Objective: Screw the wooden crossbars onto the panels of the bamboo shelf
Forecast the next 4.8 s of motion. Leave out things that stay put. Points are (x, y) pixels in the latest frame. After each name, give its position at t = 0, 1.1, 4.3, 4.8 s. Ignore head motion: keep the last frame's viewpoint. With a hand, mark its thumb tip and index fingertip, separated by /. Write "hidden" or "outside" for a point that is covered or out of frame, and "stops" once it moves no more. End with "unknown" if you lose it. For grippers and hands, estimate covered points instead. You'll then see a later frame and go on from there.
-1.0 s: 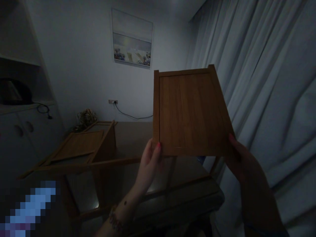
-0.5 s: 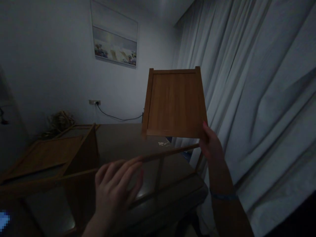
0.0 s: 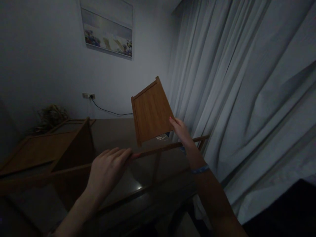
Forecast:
square bamboo panel: (152, 112) (145, 144) hidden hidden
bamboo shelf frame with long rails: (116, 160) (120, 158) (127, 155) (127, 155)
right hand: (170, 117)/(165, 119) (152, 135)/(154, 140) unknown

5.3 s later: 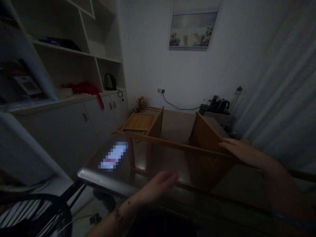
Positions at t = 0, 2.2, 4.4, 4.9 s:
left hand: (176, 174)/(175, 181) (210, 194)/(202, 190) (221, 137)/(221, 144) (222, 138)/(220, 145)

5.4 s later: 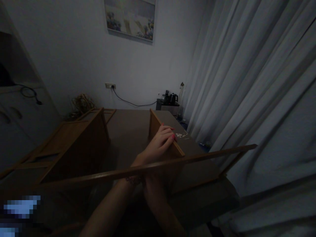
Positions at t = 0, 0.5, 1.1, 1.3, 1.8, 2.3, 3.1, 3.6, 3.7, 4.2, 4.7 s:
left hand: (175, 137)/(176, 144) (176, 138)/(177, 146) (179, 163)/(178, 145) (180, 159)/(177, 145) (177, 151)/(178, 146) (179, 151)/(178, 145) (179, 151)/(179, 146) (179, 152)/(182, 145) (179, 153)/(182, 147) (184, 168)/(185, 149) (184, 172)/(181, 151)
right hand: (144, 179)/(137, 173) (160, 198)/(154, 199) (198, 177)/(194, 173) (195, 173)/(191, 169) (191, 170)/(188, 166) (189, 168)/(187, 166) (189, 165)/(187, 170) (188, 162)/(193, 159) (187, 162)/(190, 160) stops

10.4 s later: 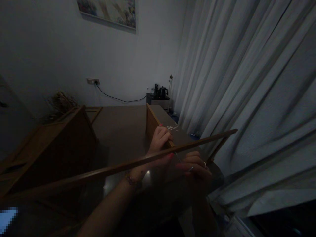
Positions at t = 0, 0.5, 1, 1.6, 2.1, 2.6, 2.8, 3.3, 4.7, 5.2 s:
right hand: (185, 173)/(176, 166) (187, 171)/(179, 169) (188, 169)/(177, 168) (184, 172)/(175, 169) (187, 168)/(189, 157) (184, 168)/(189, 180) (185, 164)/(191, 174) (191, 180)/(176, 170) (194, 162)/(185, 164) (186, 172)/(181, 168)

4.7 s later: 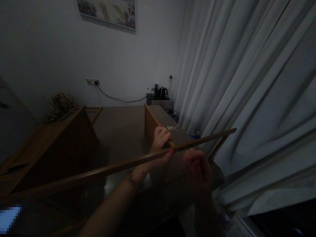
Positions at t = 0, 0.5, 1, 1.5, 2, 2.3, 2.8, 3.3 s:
right hand: (193, 161)/(184, 163) (186, 171)/(180, 167) (188, 165)/(187, 156) (190, 172)/(177, 169) (178, 172)/(175, 170) (179, 171)/(175, 169) (184, 167)/(183, 164) (185, 166)/(186, 167)

